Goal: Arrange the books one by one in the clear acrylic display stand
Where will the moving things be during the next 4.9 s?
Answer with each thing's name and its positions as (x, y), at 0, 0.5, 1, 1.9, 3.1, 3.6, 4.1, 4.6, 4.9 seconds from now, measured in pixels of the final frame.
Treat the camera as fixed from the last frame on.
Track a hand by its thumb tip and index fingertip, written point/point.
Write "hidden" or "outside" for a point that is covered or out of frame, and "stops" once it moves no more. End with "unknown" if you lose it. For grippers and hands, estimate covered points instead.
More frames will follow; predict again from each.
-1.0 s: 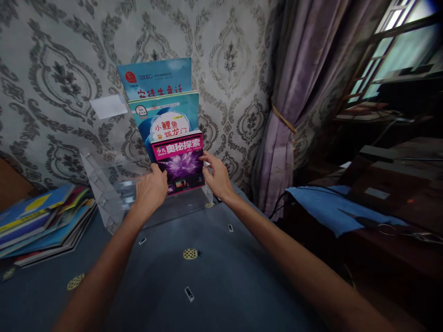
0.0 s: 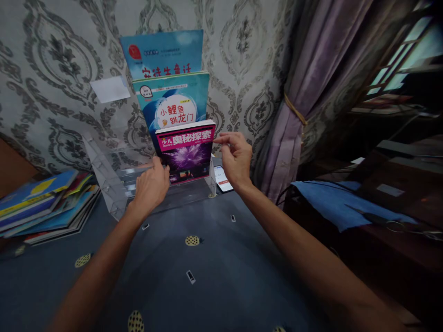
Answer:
blue book with yellow heart: (38, 190) (38, 190) (28, 193) (72, 292) (156, 296) (158, 294) (158, 291) (161, 263) (161, 264)
left hand: (167, 168)/(161, 165) (87, 193)/(85, 186) (67, 189)/(50, 191) outside/(71, 305) (133, 325)/(150, 282) (151, 268)/(152, 244) (157, 245)/(166, 230) (162, 228)/(169, 218) (161, 229)/(170, 219)
right hand: (226, 146)/(214, 145) (165, 214)/(159, 227) (159, 244)/(157, 254) (159, 244)/(154, 255) (146, 266)/(138, 256) (171, 249)/(163, 234) (173, 249)/(163, 233) (176, 237)/(171, 222) (179, 232)/(172, 219)

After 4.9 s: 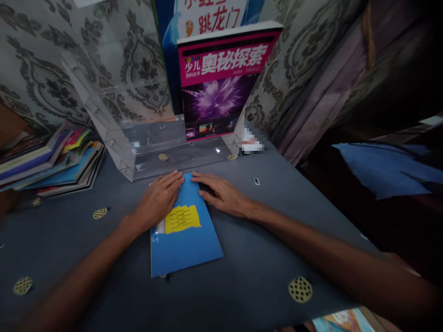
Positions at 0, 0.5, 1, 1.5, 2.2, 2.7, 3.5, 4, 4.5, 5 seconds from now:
blue book with yellow heart: (183, 222) (182, 222) (161, 235) (162, 234) (157, 237) (160, 237) (164, 222) (170, 206) stops
left hand: (178, 189)/(186, 180) (182, 186)/(185, 175) (187, 196)/(187, 188) (191, 206)/(181, 201) (180, 192)/(180, 190) (191, 202)/(182, 205) (170, 266)/(187, 231) (191, 243)/(191, 215) (187, 238)/(190, 221) (187, 237)/(189, 221)
right hand: (199, 193)/(189, 180) (203, 187)/(191, 179) (199, 198)/(187, 196) (206, 184)/(194, 178) (207, 183)/(196, 176) (203, 188)/(190, 180) (196, 188)/(187, 183) (189, 181)/(180, 175) (200, 206)/(185, 204) (198, 212)/(187, 213)

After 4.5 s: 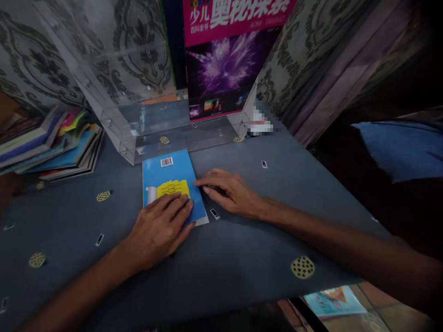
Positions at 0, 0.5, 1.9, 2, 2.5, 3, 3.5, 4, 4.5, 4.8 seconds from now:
blue book with yellow heart: (172, 188) (172, 188) (171, 189) (172, 189) (171, 189) (171, 191) (172, 191) (177, 214) (189, 311) (189, 317)
left hand: (191, 220)/(194, 204) (191, 219)/(193, 203) (194, 232)/(205, 218) (193, 233)/(204, 219) (163, 242)/(179, 231) (143, 232)/(158, 222) (151, 186)/(154, 169) (153, 203)/(156, 182) (152, 277)/(160, 249) (150, 287)/(160, 259)
right hand: (204, 188)/(189, 187) (203, 194)/(191, 196) (200, 228)/(186, 195) (200, 227)/(187, 196) (200, 230)/(186, 199) (199, 230)/(187, 201) (183, 194)/(177, 169) (183, 203)/(178, 177) outside/(197, 274) (226, 311)/(197, 290)

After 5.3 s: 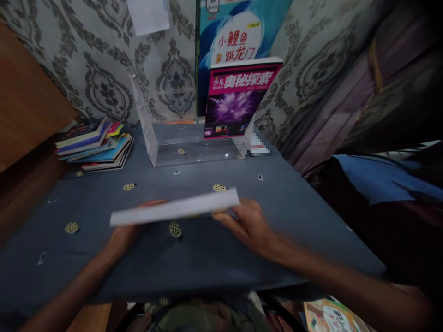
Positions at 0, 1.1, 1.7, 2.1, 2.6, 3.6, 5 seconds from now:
blue book with yellow heart: (176, 210) (188, 201) (187, 201) (174, 206) (176, 202) (172, 197) (169, 197)
left hand: (138, 206)/(163, 206) (172, 179)/(175, 175) (174, 179)/(177, 174) (177, 176)/(186, 173) (177, 175)/(182, 175) (195, 201)/(194, 200) (194, 195)/(186, 181)
right hand: (214, 214)/(212, 216) (181, 196)/(175, 184) (203, 180)/(197, 171) (206, 180)/(200, 182) (207, 180)/(203, 184) (211, 173)/(204, 177) (193, 172)/(187, 174)

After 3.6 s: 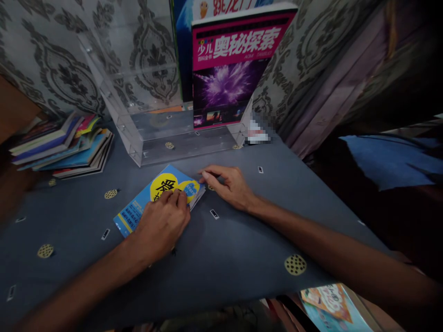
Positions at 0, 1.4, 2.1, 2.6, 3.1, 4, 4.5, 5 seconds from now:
blue book with yellow heart: (159, 205) (156, 204) (155, 197) (153, 197) (152, 199) (153, 199) (157, 198) (153, 201)
left hand: (187, 207)/(186, 204) (186, 199)/(175, 182) (176, 202)/(171, 188) (170, 229)/(174, 215) (168, 229)/(173, 217) (142, 204)/(145, 191) (142, 184)/(143, 173) (140, 183)/(142, 173)
right hand: (203, 174)/(195, 178) (182, 172)/(177, 174) (176, 171)/(168, 169) (181, 192)/(170, 189) (182, 223)/(169, 222) (169, 204)/(160, 198) (168, 183)/(164, 169) (167, 246)/(157, 197)

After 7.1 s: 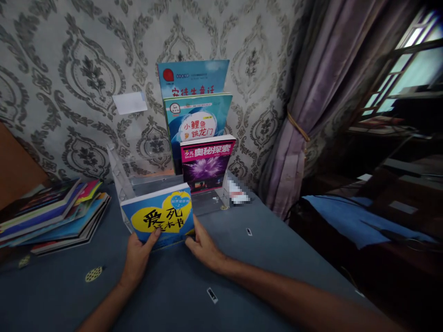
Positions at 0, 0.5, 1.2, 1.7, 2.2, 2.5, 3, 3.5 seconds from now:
blue book with yellow heart: (160, 219) (161, 220) (160, 220) (169, 213) (189, 185) (197, 151) (206, 156) (202, 164)
right hand: (186, 239)/(178, 217) (186, 239)/(178, 216) (187, 234)/(178, 224) (196, 225)/(194, 222) (212, 198)/(207, 193) (223, 165)/(216, 154) (223, 168)/(219, 162) (226, 165)/(222, 158)

